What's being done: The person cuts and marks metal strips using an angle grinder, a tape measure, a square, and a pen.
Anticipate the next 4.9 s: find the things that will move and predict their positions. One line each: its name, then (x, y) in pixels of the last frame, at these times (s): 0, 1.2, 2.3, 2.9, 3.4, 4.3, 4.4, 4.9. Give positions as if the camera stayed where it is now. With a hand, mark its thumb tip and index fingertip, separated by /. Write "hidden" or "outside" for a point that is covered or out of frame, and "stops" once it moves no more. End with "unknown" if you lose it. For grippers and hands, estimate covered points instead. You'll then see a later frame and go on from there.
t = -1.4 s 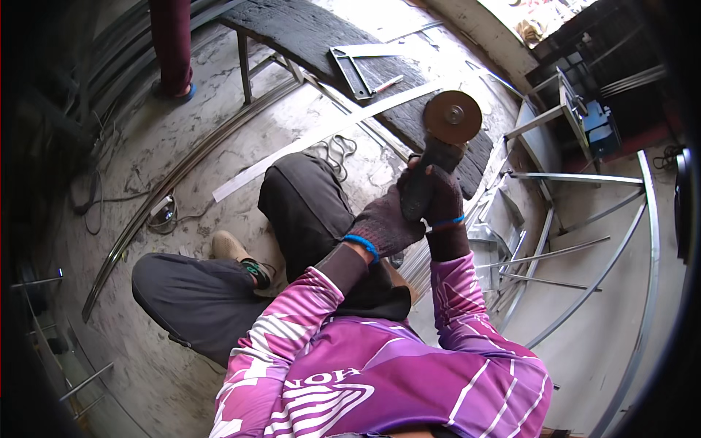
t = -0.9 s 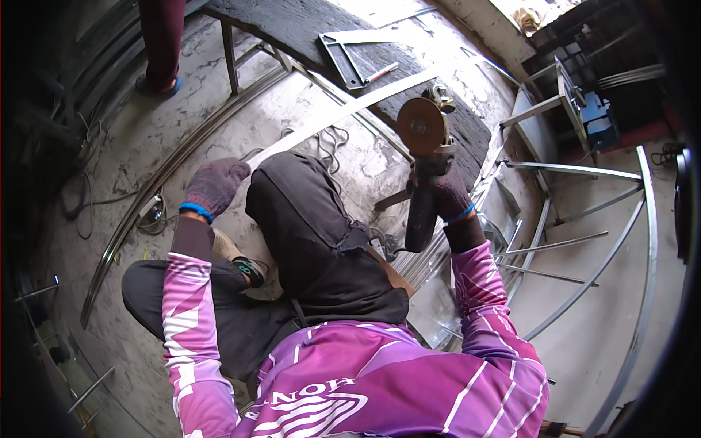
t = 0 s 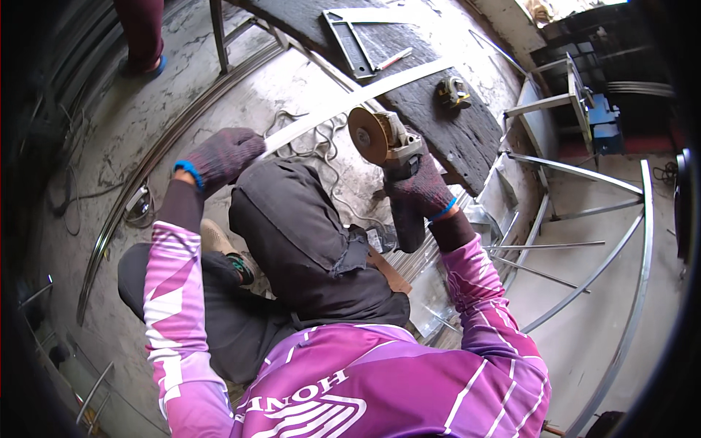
angle grinder: (401, 164) (380, 154) (380, 153) (380, 149) stops
long flat metal strip: (340, 106) (357, 98) (358, 97) stops
left hand: (260, 149)/(255, 154) (282, 142)/(273, 152) (284, 140)/(278, 150) (281, 141)/(279, 149) (277, 148)/(282, 149) stops
right hand: (386, 187)/(396, 133) (370, 179)/(380, 126) (370, 177)/(380, 123) (370, 177)/(376, 119) (368, 174)/(376, 122) (367, 173)/(376, 125) stops

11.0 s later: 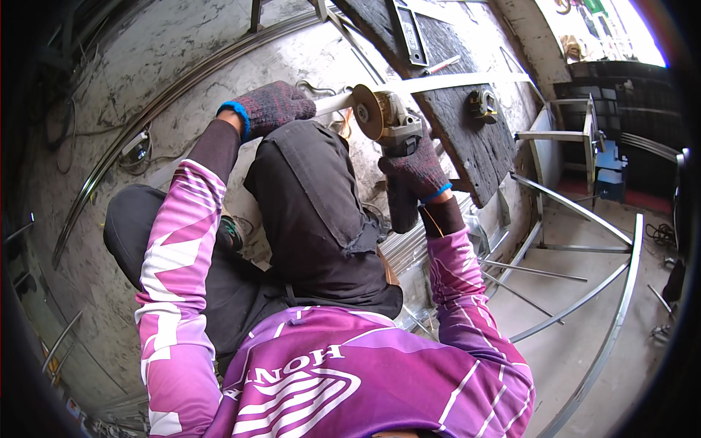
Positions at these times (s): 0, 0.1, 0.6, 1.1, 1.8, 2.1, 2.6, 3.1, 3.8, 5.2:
angle grinder: (398, 141) (398, 141) (398, 141) (399, 139) (414, 142) (435, 191) (412, 196) (391, 194) (403, 192) (397, 182)
long flat metal strip: (405, 85) (405, 86) (406, 86) (408, 85) (435, 89) stops
short flat metal strip: hidden hidden hidden hidden (272, 89) (250, 184) (266, 205) (280, 200) (242, 207) (182, 187)
left hand: (301, 122)/(308, 116) (301, 121)/(309, 116) (301, 121)/(308, 117) (310, 118)/(306, 117) (301, 90)/(288, 88) (283, 176)/(266, 170) (309, 182)/(292, 176) (313, 179)/(295, 177) (233, 220)/(223, 218) (192, 218)/(171, 191)
right hand: (381, 163)/(400, 116) (380, 163)/(401, 115) (381, 162)/(405, 111) (382, 158)/(405, 111) (397, 157)/(408, 134) (416, 202)/(436, 168) (395, 211)/(441, 172) (384, 206)/(421, 166) (391, 207)/(432, 168) (374, 200)/(419, 157)

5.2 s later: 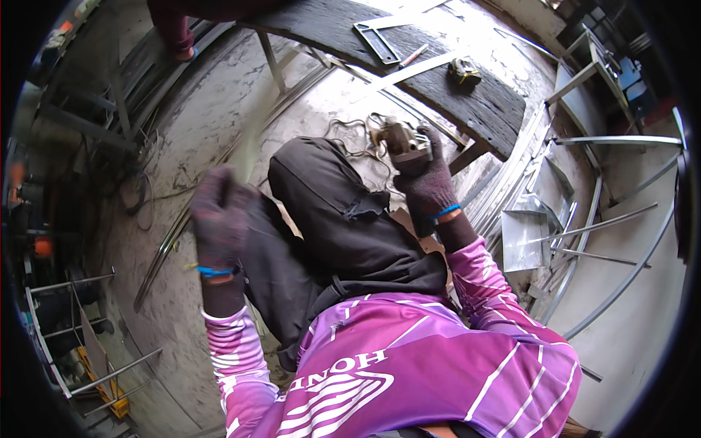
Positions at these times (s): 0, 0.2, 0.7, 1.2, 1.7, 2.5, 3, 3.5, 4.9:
angle grinder: (410, 155) (430, 159) (441, 169) (435, 162) (405, 141) (421, 150) (421, 149) (412, 145) (453, 129)
short flat metal strip: (235, 164) (147, 189) (283, 197) (286, 173) (284, 176) (289, 178) (286, 177) (281, 170) (236, 299)
left hand: (241, 181)/(229, 171) (123, 186)/(151, 165) (279, 227)/(312, 221) (286, 184)/(276, 178) (287, 179)/(277, 177) (290, 184)/(282, 181) (293, 188)/(281, 164) (280, 173)/(273, 172) (268, 294)/(264, 293)
right hand: (396, 176)/(421, 130) (414, 176)/(441, 129) (425, 185)/(450, 143) (423, 180)/(449, 139) (402, 157)/(424, 113) (417, 166)/(439, 120) (419, 165)/(438, 120) (407, 167)/(428, 117) (470, 131)/(467, 123)

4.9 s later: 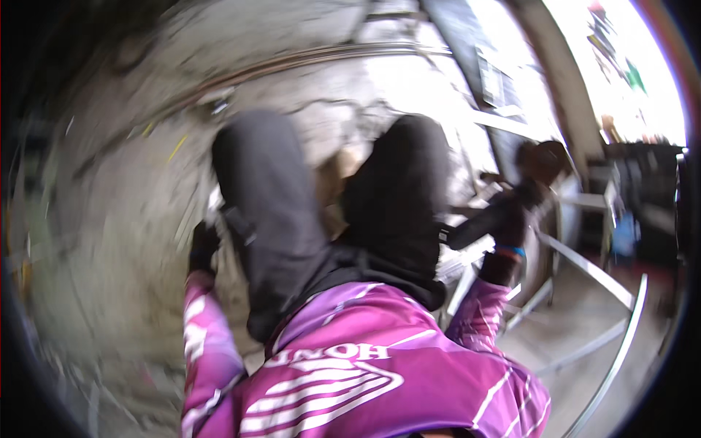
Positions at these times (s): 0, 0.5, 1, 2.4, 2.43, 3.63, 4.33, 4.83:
angle grinder: (515, 197) (538, 218) (554, 229) (548, 215) (536, 201) (568, 211) stops
black and yellow tape measure: (555, 165) (555, 165) (555, 165) (555, 165) (555, 165) (554, 159) (485, 164) (564, 147)
left hand: (246, 220)/(243, 216) (188, 117)/(186, 105) (506, 271)/(508, 244) (489, 245)/(494, 232) (484, 239)/(489, 228) (500, 226)/(510, 220) (439, 165)/(455, 145) (444, 112)/(443, 111)
right hand: (524, 208)/(524, 199) (534, 219)/(526, 210) (558, 244)/(545, 219) (540, 198)/(539, 208) (534, 191)/(532, 203) (544, 153)/(555, 148) (448, 172)/(492, 142) (543, 147)/(563, 137)

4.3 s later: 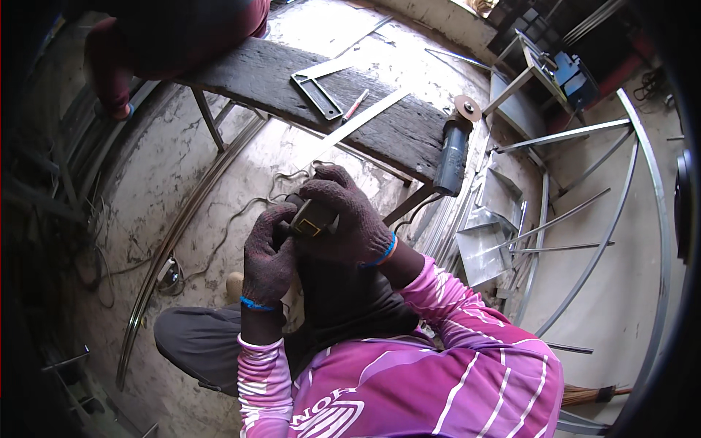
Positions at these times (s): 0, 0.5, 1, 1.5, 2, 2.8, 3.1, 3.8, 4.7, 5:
long flat metal strip: (357, 122) (357, 122) (352, 121) (325, 148) (300, 168) (301, 166) (306, 159) (307, 169) (306, 170) (303, 173)
black and yellow tape measure: (313, 217) (394, 99) (396, 101) (382, 116) (364, 111) (360, 108) (363, 106) (349, 121) (354, 114) (357, 113)
left hand: (297, 237)/(293, 211) (279, 179)/(279, 178) (299, 165)/(295, 163) (253, 212)/(251, 207) (226, 241)/(223, 238) (220, 255)/(219, 251) (258, 218)/(250, 217) (276, 210)/(269, 208) stops
right hand: (302, 242)/(306, 191) (389, 111)/(397, 84) (394, 114)/(404, 90) (382, 127)/(385, 104) (372, 124)/(373, 103) (368, 120)/(369, 99) (372, 119)/(374, 99) (355, 126)/(349, 116) (367, 78)/(362, 73) (372, 103)/(361, 100)

